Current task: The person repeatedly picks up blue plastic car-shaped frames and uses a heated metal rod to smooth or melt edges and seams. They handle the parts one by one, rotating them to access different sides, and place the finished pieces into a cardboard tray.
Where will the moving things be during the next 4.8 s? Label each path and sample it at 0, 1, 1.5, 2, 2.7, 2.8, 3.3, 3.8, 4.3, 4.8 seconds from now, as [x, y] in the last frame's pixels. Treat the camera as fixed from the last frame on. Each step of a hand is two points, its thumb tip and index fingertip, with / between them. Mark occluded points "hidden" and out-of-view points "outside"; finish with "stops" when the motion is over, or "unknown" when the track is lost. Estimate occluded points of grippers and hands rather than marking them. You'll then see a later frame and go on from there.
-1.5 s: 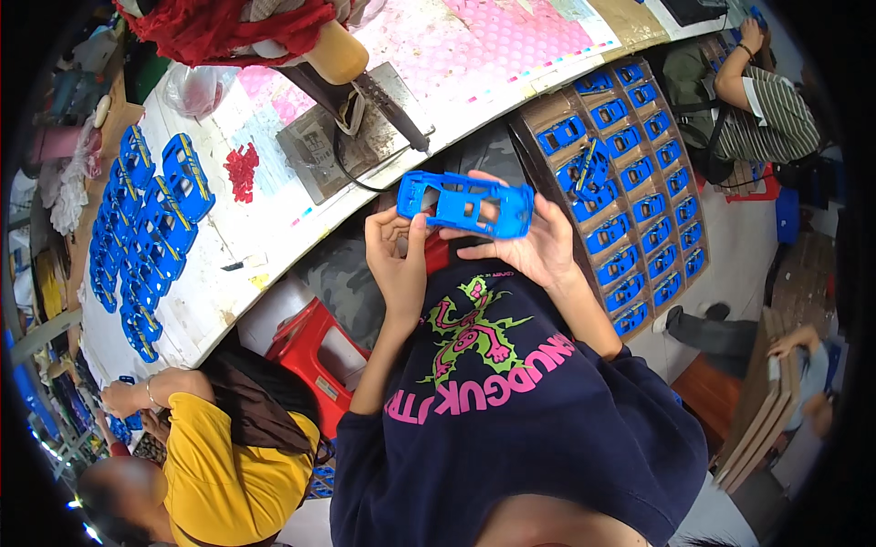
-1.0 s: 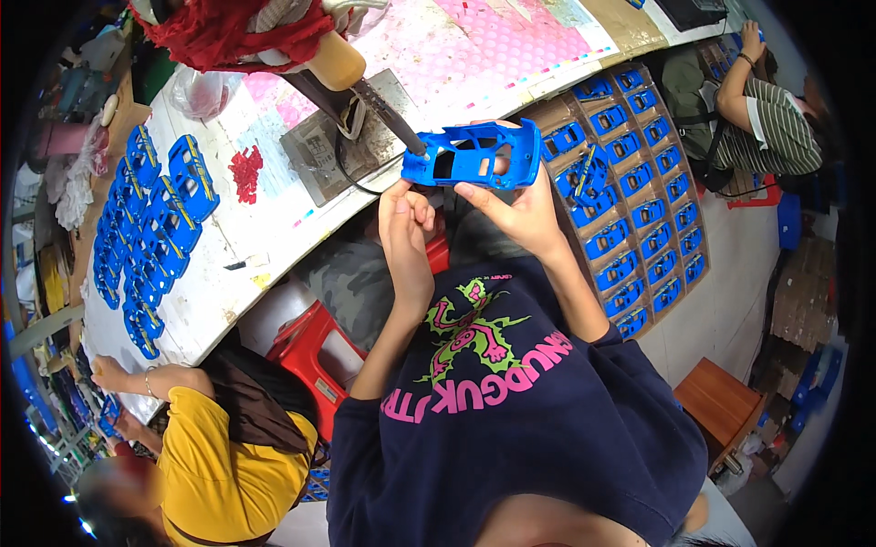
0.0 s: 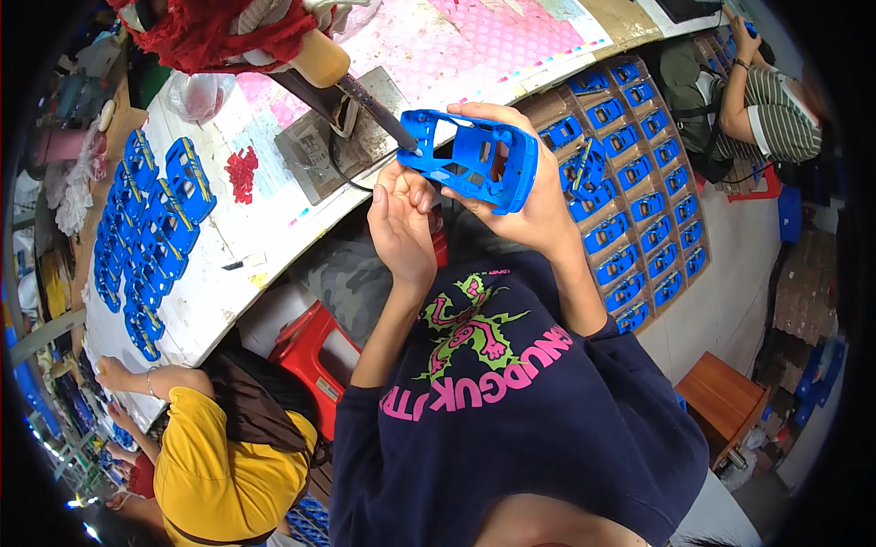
blue toy car shell: [468, 160] [469, 161] [469, 159] [465, 158] [467, 160] [469, 160] [467, 164] [475, 245] [155, 254] [156, 116]
left hand: [368, 184]/[415, 154] [368, 185]/[415, 155] [369, 184]/[413, 152] [366, 181]/[412, 152] [366, 186]/[412, 153] [367, 184]/[413, 152] [389, 183]/[415, 160] [439, 265]/[433, 247] [146, 265]/[141, 240] [171, 107]/[146, 126]
right hand: [450, 192]/[466, 113] [454, 186]/[470, 114] [454, 185]/[470, 113] [446, 190]/[466, 115] [448, 192]/[466, 117] [451, 187]/[469, 116] [447, 198]/[467, 123] [466, 270]/[485, 229] [434, 309]/[420, 282] [486, 225]/[487, 214]

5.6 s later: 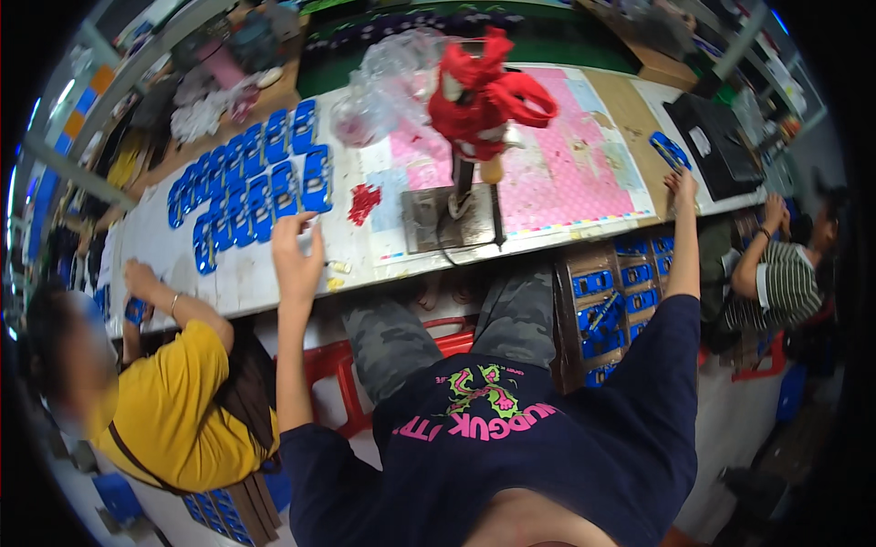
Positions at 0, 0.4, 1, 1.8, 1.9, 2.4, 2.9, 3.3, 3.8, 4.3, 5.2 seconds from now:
blue toy car shell: [669, 152] [669, 152] [666, 152] [669, 248] [670, 267] [682, 344] [583, 358] [545, 368] [543, 373] [559, 385] [534, 380]
small red taillight piece: hidden hidden hidden hidden hidden hidden [474, 354] [507, 362] [512, 369] [535, 382] [520, 387]
left hand: [316, 228]/[314, 216] [365, 220]/[363, 214] [344, 225]/[335, 226] [328, 218]/[325, 223] [326, 217]/[323, 223] [337, 224]/[335, 227] [460, 345]/[470, 341] [496, 357]/[507, 345] [492, 365]/[510, 358] [512, 397]/[536, 365] [489, 402]/[511, 386]
right hand: [683, 164]/[677, 169] [689, 164]/[684, 164] [668, 159]/[663, 164] [659, 222]/[642, 224] [655, 238]/[637, 239] [651, 313]/[635, 277] [592, 401]/[547, 331] [575, 417]/[518, 347] [577, 424]/[520, 349] [603, 423]/[533, 360] [585, 402]/[501, 384]

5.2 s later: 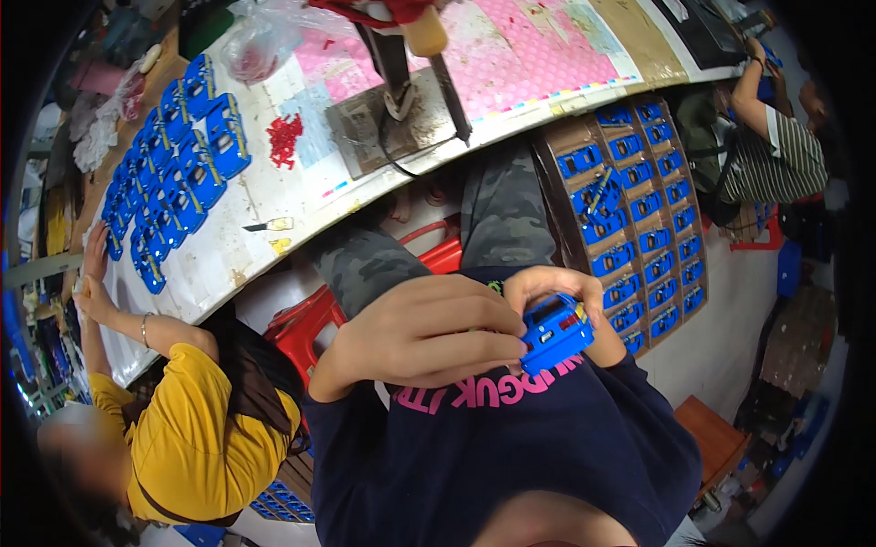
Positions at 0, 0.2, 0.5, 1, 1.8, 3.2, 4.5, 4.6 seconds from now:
blue toy car shell: [553, 332] [556, 327] [555, 328] [563, 339] [547, 323] [513, 170] stops
left hand: [498, 361]/[523, 343] [499, 352]/[519, 335] [509, 348]/[526, 328] [542, 373]/[550, 322] [522, 339]/[529, 317] [427, 190]/[451, 166] [416, 181]/[448, 148] [416, 181]/[447, 148]
right hand: [611, 327]/[506, 324] [615, 324]/[509, 313] [614, 335]/[515, 301] [603, 353]/[524, 315] [585, 331]/[507, 285] [493, 194]/[517, 137] [515, 182]/[528, 117] [515, 182]/[528, 117]

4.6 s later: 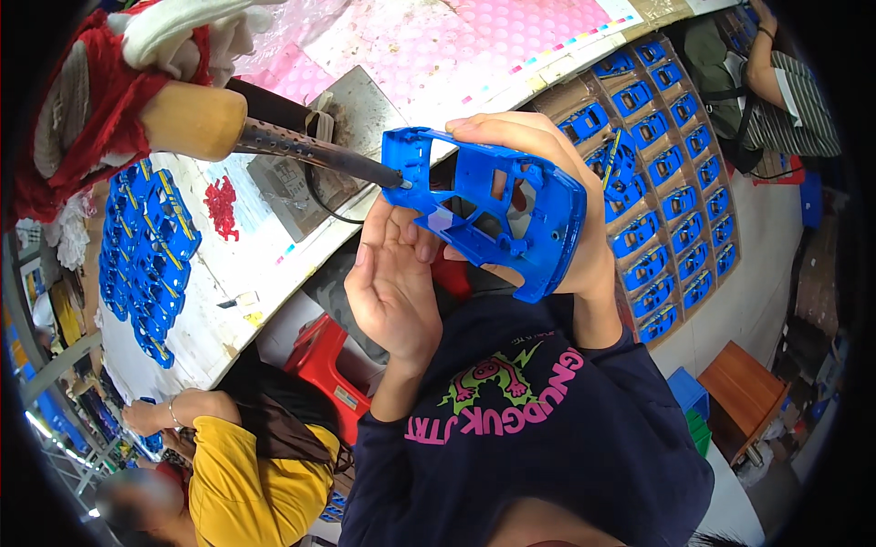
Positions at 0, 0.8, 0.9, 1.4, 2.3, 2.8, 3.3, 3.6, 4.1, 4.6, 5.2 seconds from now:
blue toy car shell: [486, 205] [484, 208] [486, 207] [488, 207] [479, 202] [494, 274] [393, 341] [207, 323] [211, 289] [211, 291] [141, 295]
left hand: [354, 246]/[392, 178] [352, 248]/[388, 182] [353, 247]/[389, 181] [353, 244]/[392, 180] [374, 243]/[403, 187] [451, 289]/[436, 262] [369, 371]/[361, 292] [179, 302]/[194, 257] [186, 265]/[196, 225] [185, 280]/[198, 242] [148, 273]/[139, 284]
right hand: [478, 230]/[471, 136] [477, 232]/[470, 138] [479, 230]/[470, 138] [477, 229]/[473, 137] [472, 229]/[470, 145] [484, 304]/[508, 244] [439, 378]/[438, 310] [434, 377]/[422, 338] [448, 343]/[441, 319] [456, 323]/[451, 305] [458, 310]/[453, 297]

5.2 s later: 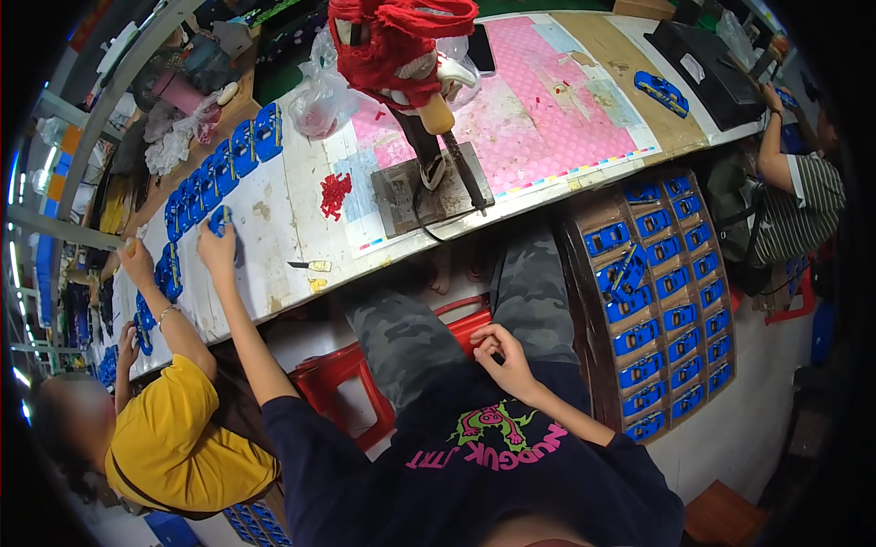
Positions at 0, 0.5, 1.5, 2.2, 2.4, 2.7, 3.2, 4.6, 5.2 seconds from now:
blue toy car shell: [218, 224] [204, 248] stops
blue toy car shell: [661, 93] [661, 93] [650, 87] [669, 100] [675, 151] [625, 263] [530, 360] [559, 366] [530, 332]
small red taillight piece: hidden hidden [307, 205] [363, 298] [373, 305] [418, 307] [509, 364] [543, 395] hidden
left hand: [225, 217]/[210, 222] [317, 179]/[316, 170] [299, 199]/[298, 192] [360, 297]/[344, 299] [373, 304]/[355, 309] [414, 305]/[401, 307] [501, 364]/[499, 358] [531, 415]/[548, 365] [493, 341]/[487, 322]
right hand: [476, 352]/[475, 339] [478, 350]/[477, 340] [664, 91]/[672, 94] [694, 115]/[676, 112] [698, 145]/[675, 133] [680, 255]/[636, 214] [586, 412]/[516, 341] [609, 418]/[528, 352] [576, 344]/[510, 319]

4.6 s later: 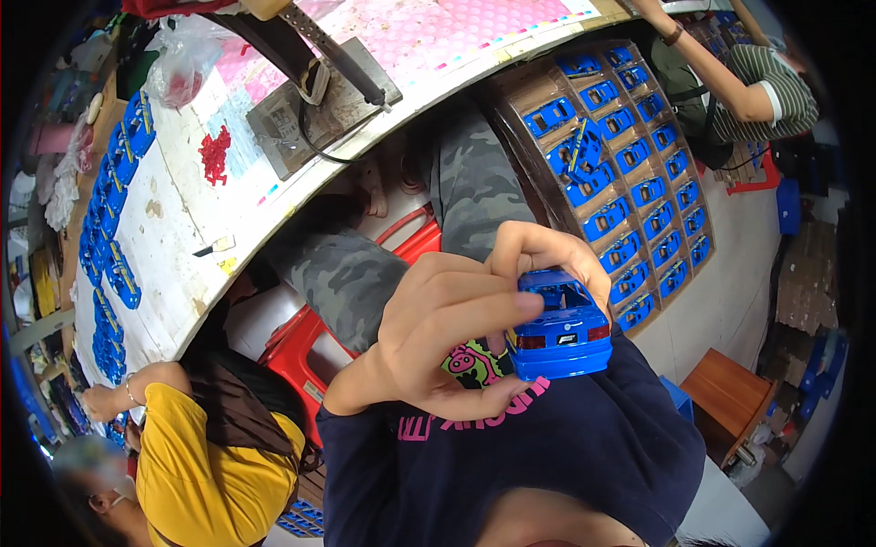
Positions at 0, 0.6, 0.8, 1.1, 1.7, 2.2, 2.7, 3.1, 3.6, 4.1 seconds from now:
blue toy car shell: [558, 325] [494, 263] [453, 209] [458, 151] [451, 101] [458, 108] stops
left hand: [522, 370]/[533, 307] [446, 269]/[431, 248] [388, 217]/[385, 217] [388, 191]/[397, 183] [347, 173]/[377, 133] [342, 163]/[381, 121] [343, 162]/[385, 119] unknown
right hand: [620, 344]/[496, 283] [555, 253]/[461, 234] [555, 229]/[467, 172] [479, 177]/[477, 122] [446, 140]/[463, 64] [446, 153]/[464, 49] [449, 156]/[460, 50] [452, 146]/[461, 51] [451, 152]/[462, 49] [450, 154]/[462, 50]

